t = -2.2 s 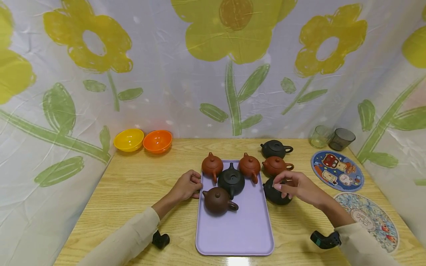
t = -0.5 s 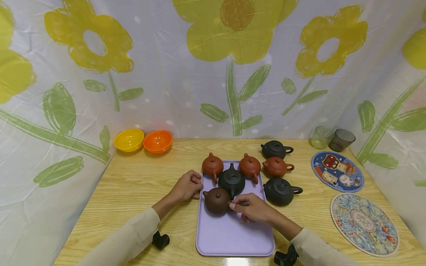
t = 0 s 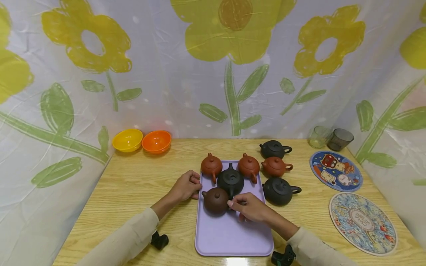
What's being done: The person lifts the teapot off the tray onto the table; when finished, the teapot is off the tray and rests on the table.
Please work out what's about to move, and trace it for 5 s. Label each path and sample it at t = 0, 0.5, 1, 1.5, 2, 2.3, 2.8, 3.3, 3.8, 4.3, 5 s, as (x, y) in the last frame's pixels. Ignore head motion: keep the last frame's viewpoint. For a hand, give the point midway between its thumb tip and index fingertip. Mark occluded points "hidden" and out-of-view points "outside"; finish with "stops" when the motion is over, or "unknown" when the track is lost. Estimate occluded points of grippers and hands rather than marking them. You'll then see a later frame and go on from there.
dark brown clay teapot: (216, 201) (216, 201) (217, 204) (221, 207) (230, 212) (236, 217) (246, 224) (257, 225) (271, 224) (282, 221) (284, 218)
right hand: (224, 205) (223, 207) (226, 207) (231, 210) (241, 213) (246, 216) (258, 220) (269, 221) (282, 219) (292, 217) (295, 215)

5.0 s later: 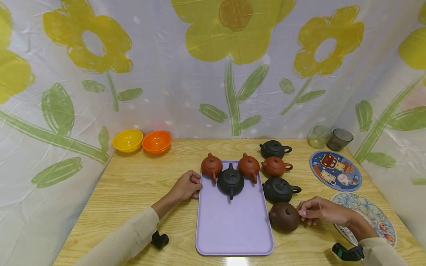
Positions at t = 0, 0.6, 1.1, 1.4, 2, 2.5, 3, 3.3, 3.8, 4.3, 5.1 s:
right hand: (295, 214) (294, 214) (296, 206) (298, 196) (276, 191) (248, 192) (234, 193) (229, 195) stops

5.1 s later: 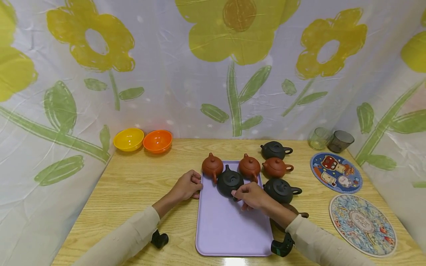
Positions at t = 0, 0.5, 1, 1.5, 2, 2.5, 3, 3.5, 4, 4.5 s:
black clay teapot: (230, 183) (231, 184) (236, 186) (242, 184) (252, 182) (261, 181) (268, 180) (283, 173) (303, 162) (307, 161)
right hand: (228, 194) (233, 193) (241, 193) (250, 191) (262, 188) (273, 185) (281, 184) (295, 177) (313, 167) (314, 165)

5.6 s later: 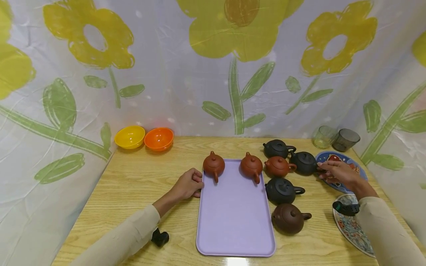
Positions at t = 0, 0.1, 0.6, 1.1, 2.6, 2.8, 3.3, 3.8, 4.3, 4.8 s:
right hand: (310, 165) (310, 165) (314, 163) (317, 157) (233, 172) (225, 173) (213, 172) (209, 175) (210, 175) (213, 175)

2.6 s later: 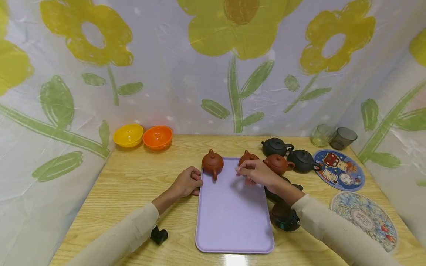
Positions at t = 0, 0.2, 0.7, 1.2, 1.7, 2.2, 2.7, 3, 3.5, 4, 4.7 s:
red clay teapot: (212, 163) (212, 163) (212, 163) (212, 162) (212, 163) (213, 165) (219, 162) (224, 164) (241, 168) (259, 170) (290, 169)
right hand: (232, 170) (223, 171) (212, 171) (208, 173) (209, 173) (212, 174) (219, 171) (227, 172) (246, 175) (266, 174) (297, 173)

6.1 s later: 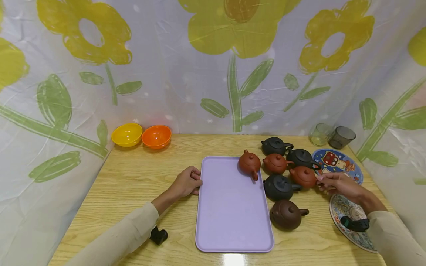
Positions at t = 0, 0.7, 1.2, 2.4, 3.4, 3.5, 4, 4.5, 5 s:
red clay teapot: (250, 163) (250, 163) (250, 163) (250, 163) (248, 164) (246, 164) (240, 165) stops
right hand: (310, 179) (310, 181) (316, 172) (256, 161) (248, 161) (246, 161) (242, 163) (244, 173) (243, 172)

